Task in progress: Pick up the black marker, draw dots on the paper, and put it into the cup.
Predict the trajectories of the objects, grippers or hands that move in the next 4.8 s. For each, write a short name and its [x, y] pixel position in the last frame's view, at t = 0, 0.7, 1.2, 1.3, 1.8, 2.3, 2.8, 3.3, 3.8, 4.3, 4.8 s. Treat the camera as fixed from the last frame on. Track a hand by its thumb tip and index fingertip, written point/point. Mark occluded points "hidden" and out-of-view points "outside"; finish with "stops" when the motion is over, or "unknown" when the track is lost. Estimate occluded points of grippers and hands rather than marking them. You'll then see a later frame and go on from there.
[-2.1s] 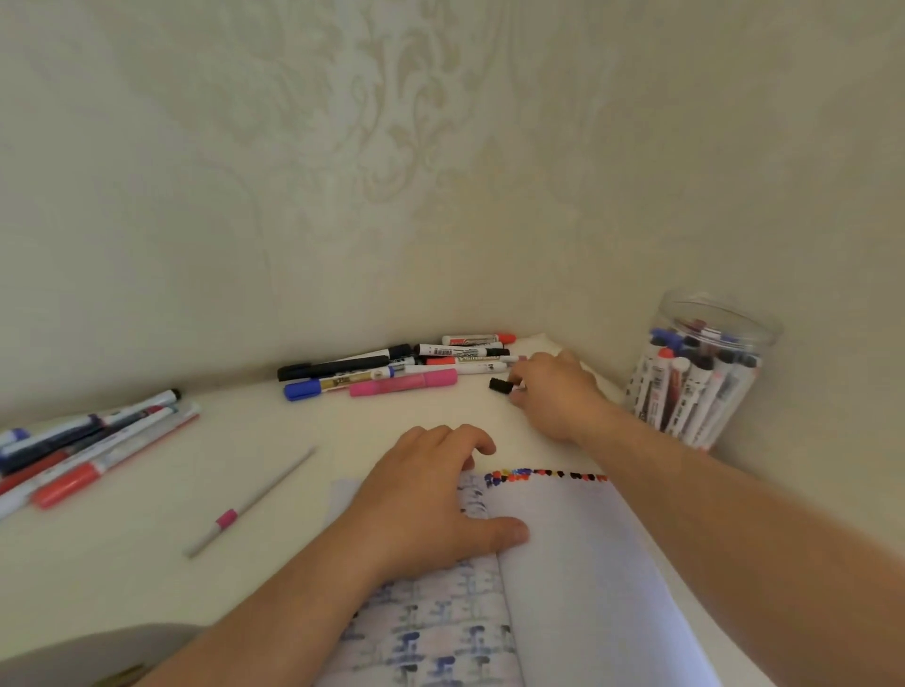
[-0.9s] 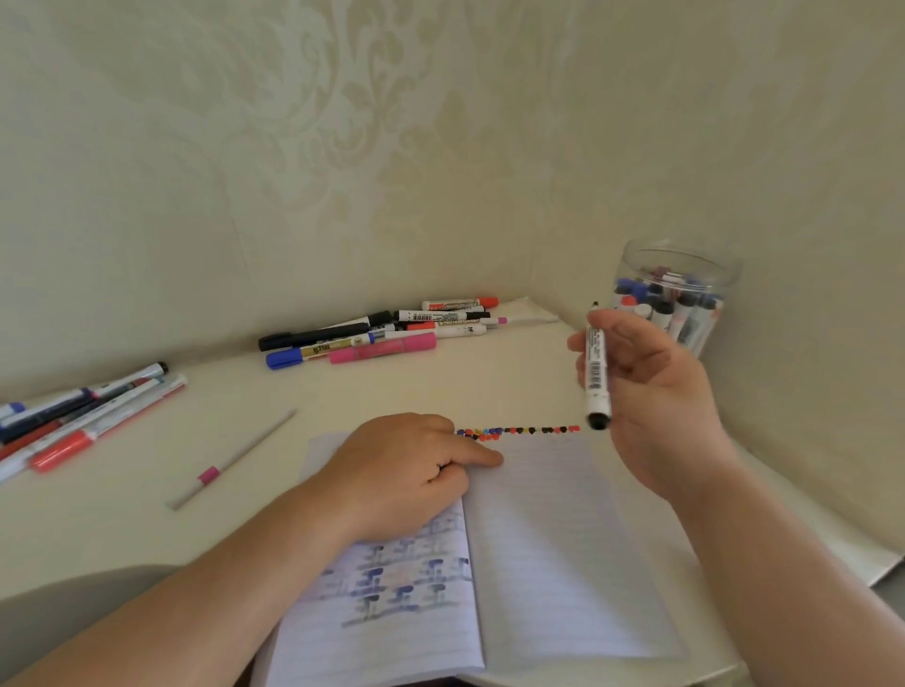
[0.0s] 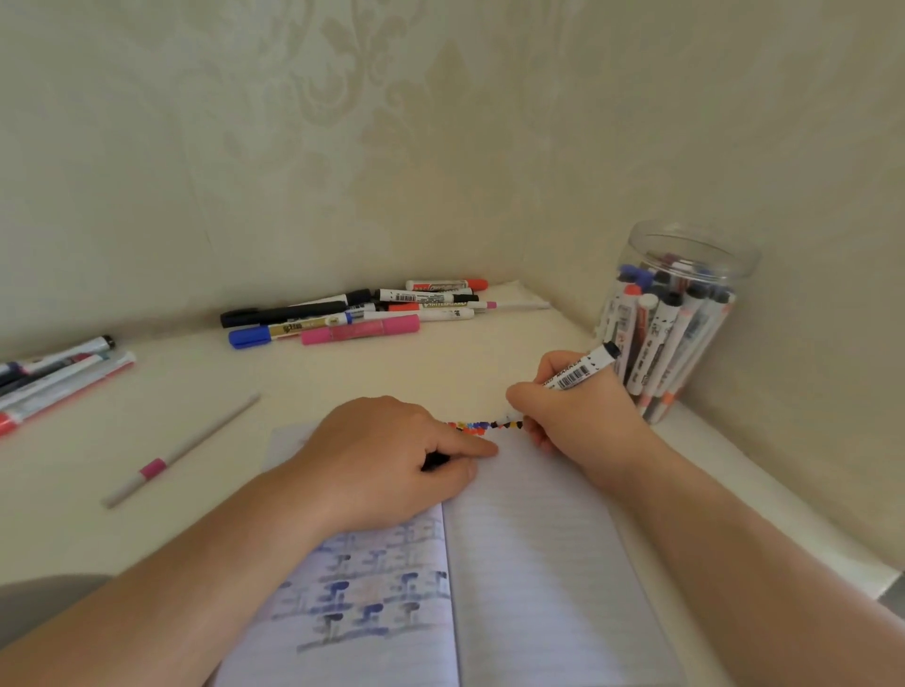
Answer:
black-capped whiteboard marker: [568, 378] [559, 384] [556, 385] [564, 380] [571, 369] [513, 391] [478, 403] [694, 197] [728, 202] [729, 229] [744, 238]
left hand: [477, 450]/[509, 426] [475, 450]/[509, 429] [475, 448]/[507, 428] [475, 448]/[507, 431] [446, 416]/[451, 383] [443, 416]/[437, 401] [436, 418]/[435, 409] [475, 469]/[439, 398] stops
right hand: [514, 397]/[542, 403] [510, 403]/[537, 408] [509, 406]/[535, 407] [512, 400]/[537, 405] [517, 369]/[539, 365] [533, 379]/[522, 380] [495, 391]/[496, 403] [716, 180]/[798, 121] [741, 156]/[723, 125] [700, 217]/[704, 194] [661, 254]/[726, 151]

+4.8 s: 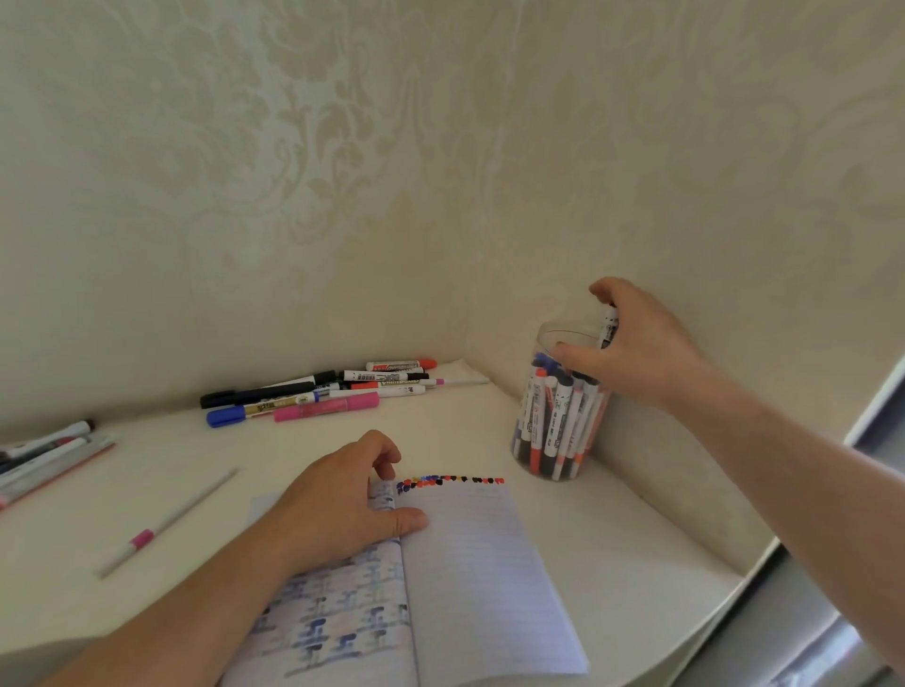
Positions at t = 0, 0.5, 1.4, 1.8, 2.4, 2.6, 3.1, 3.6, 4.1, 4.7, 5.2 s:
black-capped whiteboard marker: [607, 337] [596, 348] [556, 315] [524, 307] [534, 335] [506, 341] [523, 343] [530, 353] [555, 353] [463, 388] [447, 398]
clear plastic jar of markers: [561, 404] [561, 404] [557, 423] [501, 387] [491, 404] [458, 413] [459, 416] [455, 421] [449, 413] [454, 421] [458, 427]
left hand: [429, 518]/[401, 462] [429, 517]/[404, 457] [428, 517]/[403, 460] [426, 520]/[403, 460] [427, 518]/[405, 450] [431, 518]/[406, 404] [480, 457]/[451, 373] [488, 468]/[440, 373] [480, 470]/[430, 369] [486, 473]/[428, 369] [485, 474]/[437, 375]
right hand: [554, 348]/[591, 279] [568, 340]/[589, 334] [544, 399]/[540, 329] [495, 423]/[513, 355] [460, 437]/[502, 360] [426, 465]/[473, 363] [434, 442]/[493, 342] [487, 418]/[505, 354] [556, 374]/[539, 355] [490, 383]/[463, 380] [459, 397]/[461, 393]

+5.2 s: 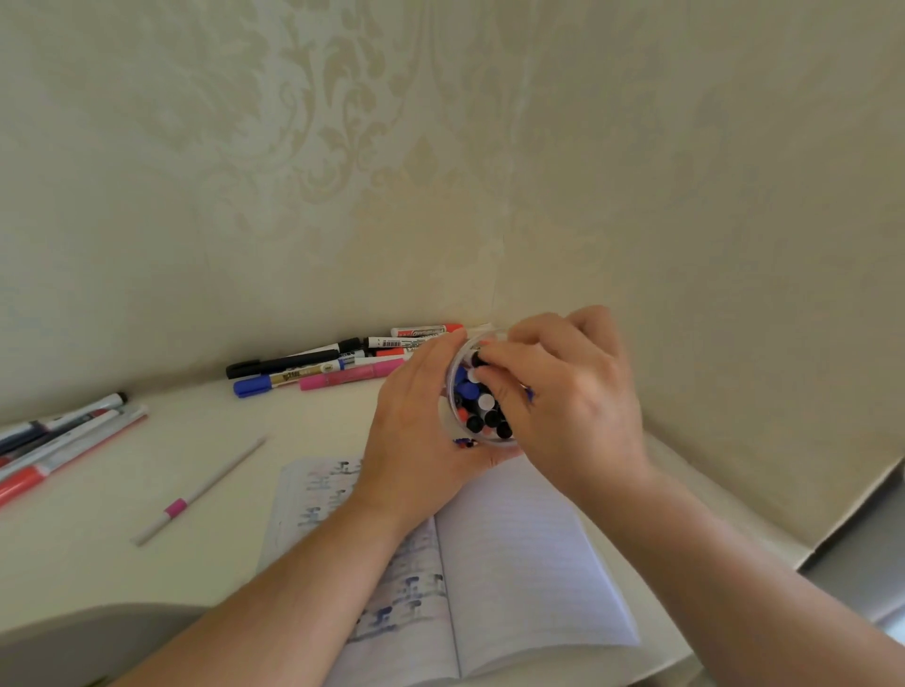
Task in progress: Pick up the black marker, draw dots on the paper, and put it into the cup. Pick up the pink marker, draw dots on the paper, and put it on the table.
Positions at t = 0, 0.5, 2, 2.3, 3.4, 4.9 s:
black-capped whiteboard marker: [479, 360] [449, 337] hidden hidden hidden hidden
clear plastic jar of markers: [492, 391] [480, 368] [560, 343] stops
pink marker: [352, 374] [352, 374] [427, 339] [438, 400] [467, 409] [463, 406]
left hand: [522, 440]/[467, 336] [509, 420]/[433, 325] [418, 407]/[400, 390] [424, 402]/[405, 341] [449, 427]/[451, 415] [425, 455]/[407, 425]
right hand: [492, 357]/[494, 354] [453, 404]/[495, 281] [432, 333]/[418, 354] [444, 390]/[423, 412] [429, 395]/[443, 415] [426, 410]/[433, 415]

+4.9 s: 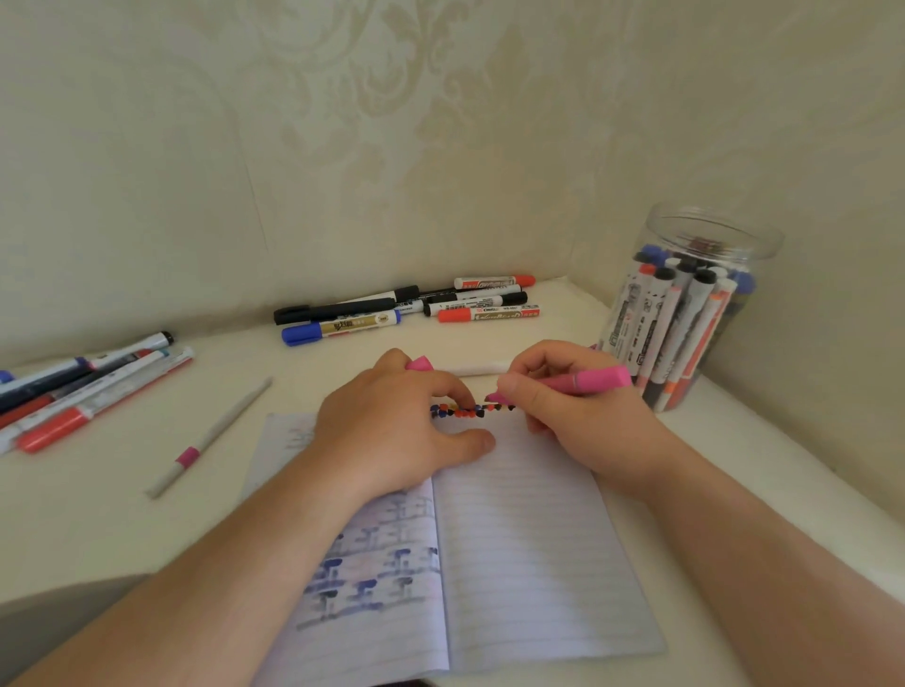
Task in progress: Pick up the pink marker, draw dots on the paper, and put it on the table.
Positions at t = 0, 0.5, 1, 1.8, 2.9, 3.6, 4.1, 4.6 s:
pink marker: [561, 385] [549, 391] [548, 388] [550, 390] [513, 369] [491, 387] [489, 395] [276, 427]
left hand: [497, 434]/[473, 394] [497, 433]/[473, 394] [497, 435]/[472, 395] [497, 435]/[472, 395] [439, 381]/[453, 356] [422, 348]/[441, 367] [446, 366]/[448, 378] [261, 413]/[261, 412]
right hand: [502, 381]/[509, 388] [516, 390]/[517, 391] [511, 385]/[531, 396] [509, 389]/[531, 400] [553, 346]/[552, 358] [499, 393]/[500, 391] [495, 386]/[503, 401] [536, 356]/[513, 358]

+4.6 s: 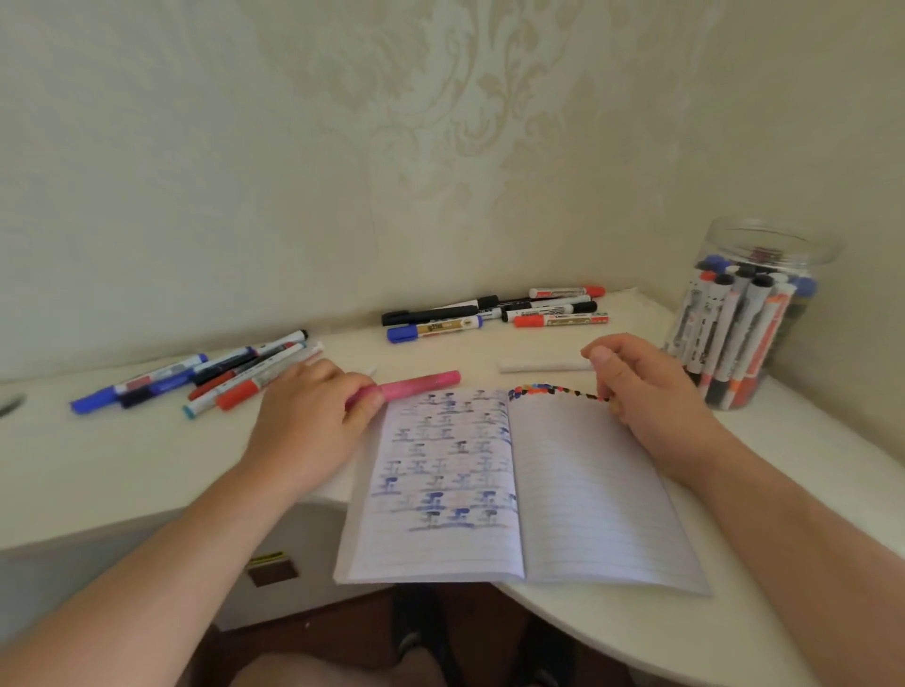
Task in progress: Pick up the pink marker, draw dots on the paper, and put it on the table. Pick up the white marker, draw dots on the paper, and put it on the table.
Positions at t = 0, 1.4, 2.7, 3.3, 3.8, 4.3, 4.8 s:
pink marker: [399, 390] [243, 388] [275, 376] stops
white marker: [546, 365] [546, 365] [658, 347] [631, 367] [617, 387] [634, 364] [677, 346]
left hand: [377, 388]/[374, 390] [367, 349]/[367, 334] [573, 369]/[572, 329] [596, 380]/[572, 387] [583, 334]/[610, 303] [584, 380]/[566, 383] [570, 409]/[536, 360]
right hand: [600, 346]/[581, 352] [637, 332]/[616, 353] [657, 300]/[599, 322] [580, 359]/[608, 376] [607, 348]/[579, 390] [594, 343]/[605, 359] [633, 325]/[628, 336]

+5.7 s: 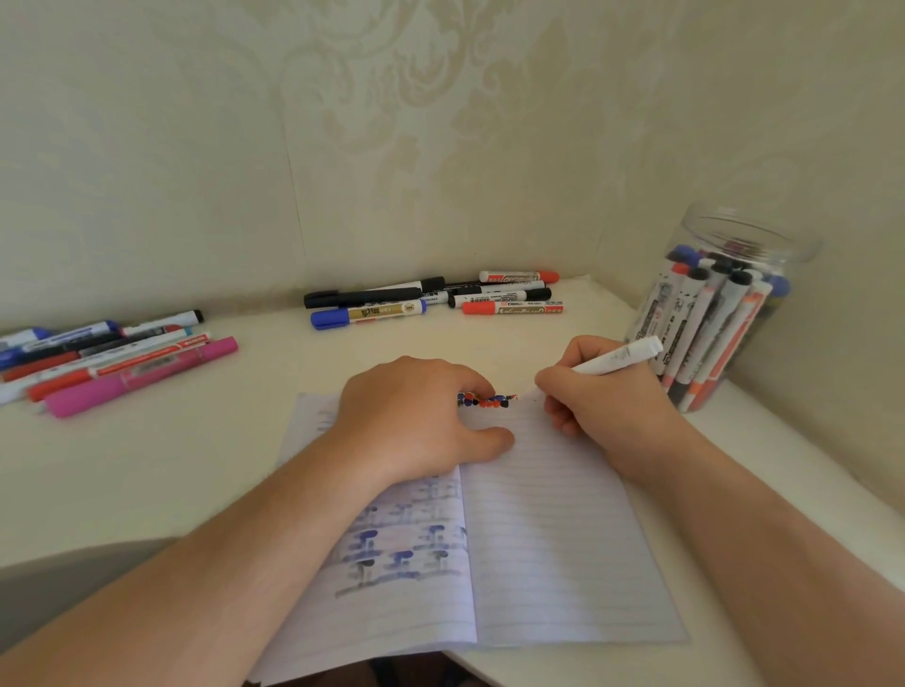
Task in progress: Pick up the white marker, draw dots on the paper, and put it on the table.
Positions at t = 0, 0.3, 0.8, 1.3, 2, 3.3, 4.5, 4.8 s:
white marker: [594, 367] [586, 371] [590, 370] [589, 370] [566, 381] [525, 371] [259, 347] [163, 382]
left hand: [516, 426]/[496, 376] [516, 425]/[495, 377] [516, 428]/[495, 378] [519, 428]/[481, 371] [517, 428]/[468, 376] [463, 381]/[484, 366] [214, 353]/[232, 341] [117, 419]/[108, 400]
right hand: [540, 381]/[559, 387] [541, 389]/[554, 392] [546, 387]/[559, 390] [540, 385]/[555, 389] [511, 387]/[535, 398] [538, 366]/[541, 367] [541, 385]/[552, 340] [546, 390]/[541, 362]

